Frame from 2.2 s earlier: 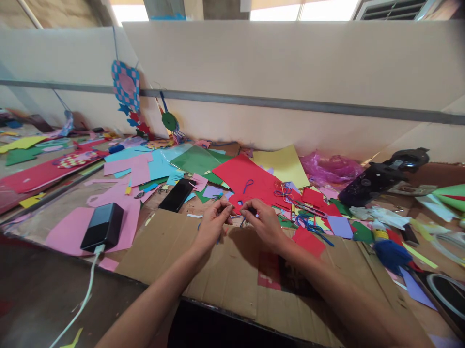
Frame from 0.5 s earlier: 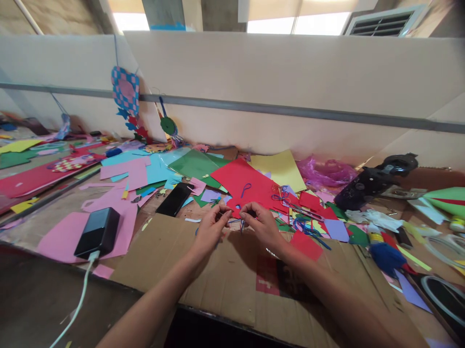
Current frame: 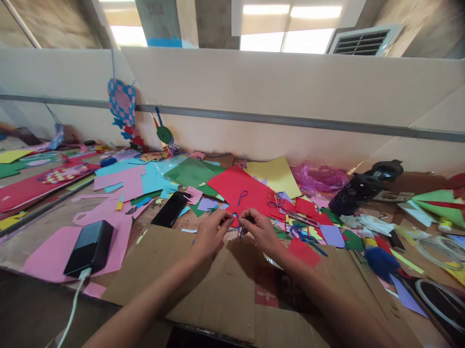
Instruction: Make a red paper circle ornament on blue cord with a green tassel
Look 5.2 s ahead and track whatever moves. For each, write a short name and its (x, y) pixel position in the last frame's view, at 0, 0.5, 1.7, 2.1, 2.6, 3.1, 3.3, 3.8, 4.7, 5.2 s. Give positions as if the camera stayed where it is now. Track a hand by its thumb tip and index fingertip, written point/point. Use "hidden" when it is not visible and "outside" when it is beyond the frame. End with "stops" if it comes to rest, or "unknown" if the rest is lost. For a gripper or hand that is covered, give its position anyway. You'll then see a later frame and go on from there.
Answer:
blue cord: (236, 228) (237, 224) (237, 226) (236, 226) (238, 227) (235, 226) (234, 226) (236, 226) (234, 227) (222, 231)
left hand: (232, 219)/(232, 222) (235, 218)/(237, 217) (233, 221)/(235, 228) (233, 223)/(234, 230) (234, 222)/(234, 231) (230, 216)/(233, 219) (231, 218)/(234, 220) (235, 221)/(236, 223) (232, 220)/(231, 229) (221, 212)/(221, 216)

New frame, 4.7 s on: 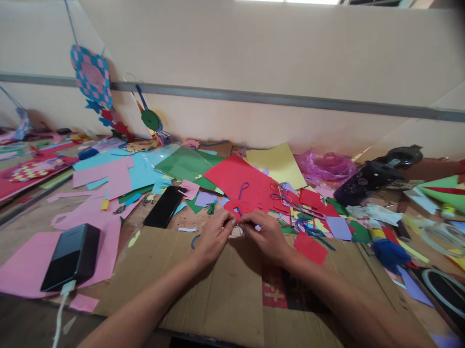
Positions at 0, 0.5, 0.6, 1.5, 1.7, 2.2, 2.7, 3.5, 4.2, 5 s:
blue cord: (237, 226) (224, 231) (223, 232) (231, 227) (230, 229) (225, 230) (227, 227) stops
left hand: (235, 219)/(233, 227) (221, 210)/(221, 214) (220, 220)/(218, 223) (219, 222)/(219, 226) (225, 217)/(222, 221) (235, 220)/(228, 224) (238, 226)/(236, 224) stops
right hand: (242, 223)/(238, 226) (244, 220)/(242, 225) (244, 220)/(242, 226) (251, 210)/(253, 213) (248, 213)/(250, 216) (239, 224)/(240, 226) (241, 223)/(242, 225) (242, 222)/(243, 227) (243, 222)/(243, 228) (241, 223)/(238, 228)

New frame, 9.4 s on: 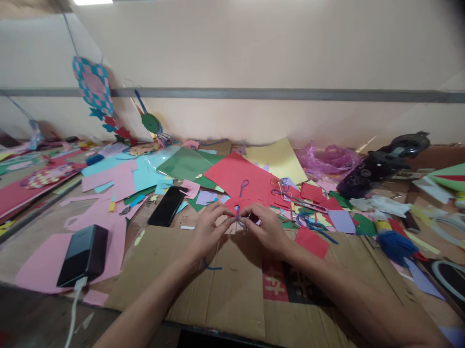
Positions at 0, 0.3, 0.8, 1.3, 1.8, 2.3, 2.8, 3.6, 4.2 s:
blue cord: (232, 222) (233, 222) (231, 222) (230, 224) (224, 230) (220, 223) (213, 215) (227, 224) (235, 215)
red paper circle with blue loop: (236, 206) (236, 206) (236, 206) (236, 206) (236, 206) (236, 206) (237, 214) (241, 220) (245, 221)
left hand: (234, 215)/(235, 218) (234, 216)/(233, 221) (235, 218)/(232, 225) (233, 216)/(230, 223) (230, 215)/(227, 221) (226, 208)/(221, 213) (217, 202)/(211, 205) (237, 206)/(232, 210) (246, 213)/(240, 218)

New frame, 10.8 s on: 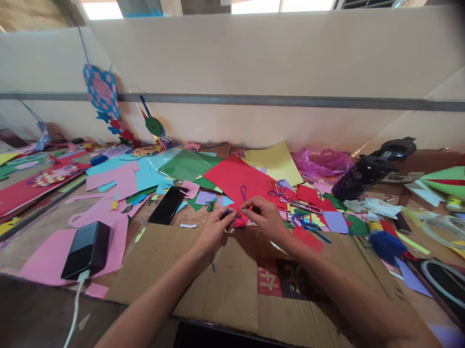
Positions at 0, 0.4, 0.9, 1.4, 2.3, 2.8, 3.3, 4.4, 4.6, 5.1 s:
right hand: (242, 209)/(242, 213) (241, 208)/(241, 212) (241, 214)/(239, 219) (240, 211)/(240, 211) (241, 214)/(238, 214) (242, 216)/(236, 212) (240, 217)/(232, 210) (240, 215)/(241, 212) (238, 215)/(238, 211) (243, 211)/(241, 206)

